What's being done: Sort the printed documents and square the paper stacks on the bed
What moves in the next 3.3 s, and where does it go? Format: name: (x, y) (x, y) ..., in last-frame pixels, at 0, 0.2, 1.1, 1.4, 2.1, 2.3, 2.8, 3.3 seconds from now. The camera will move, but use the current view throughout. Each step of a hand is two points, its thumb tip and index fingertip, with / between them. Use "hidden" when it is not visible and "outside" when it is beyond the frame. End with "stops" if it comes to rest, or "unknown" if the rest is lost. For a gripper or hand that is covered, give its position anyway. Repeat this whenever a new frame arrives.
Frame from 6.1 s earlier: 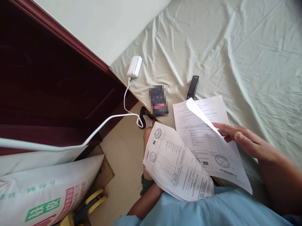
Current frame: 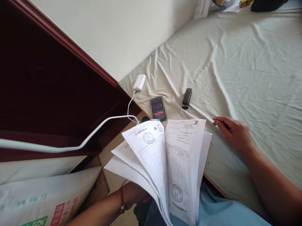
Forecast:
stack of printed documents: hidden (167, 165) (194, 142) (202, 139) (201, 147) (203, 149) (206, 150) (208, 151)
right hand: (218, 122)/(212, 121) (219, 121)/(214, 119) (222, 124)/(206, 118) (213, 129)/(210, 129) (212, 116)/(215, 107) (202, 109)/(197, 103) (186, 115)/(183, 117) (182, 112)/(185, 118)

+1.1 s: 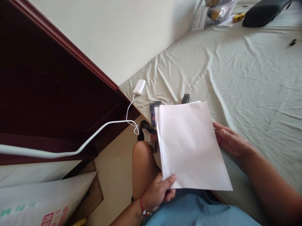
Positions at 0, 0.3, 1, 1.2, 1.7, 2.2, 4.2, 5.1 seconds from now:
stack of printed documents: (191, 146) (199, 143) (198, 151) (200, 153) (203, 154) (204, 154) (204, 144) (195, 146)
left hand: (176, 175)/(178, 182) (186, 176)/(188, 180) (177, 135)/(181, 134) (180, 135)/(185, 136) (180, 132)/(185, 131) (178, 129)/(185, 133) (184, 127)/(181, 133) (169, 140)/(172, 148)
right hand: (217, 128)/(203, 123) (209, 133)/(207, 134) (208, 120)/(211, 112) (198, 114)/(194, 108) (184, 119)/(180, 121) (179, 117)/(182, 122) (180, 103)/(178, 98) (210, 127)/(208, 125)

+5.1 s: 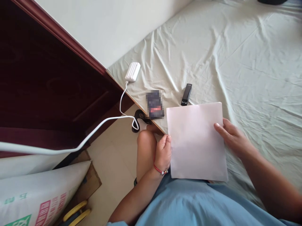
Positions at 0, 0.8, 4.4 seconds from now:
left hand: (170, 135)/(173, 142) (163, 153)/(168, 151) (154, 187)/(161, 181)
right hand: (214, 124)/(211, 120) (209, 121)/(217, 127) (208, 122)/(216, 128)

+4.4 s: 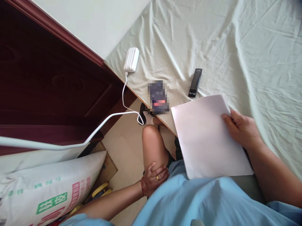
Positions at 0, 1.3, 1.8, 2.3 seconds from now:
left hand: (162, 180)/(169, 174) (191, 157)/(194, 157) (189, 156)/(189, 167) (188, 158)/(189, 166)
right hand: (223, 117)/(233, 124) (232, 113)/(229, 118) (232, 111)/(235, 116) (235, 111)/(236, 108)

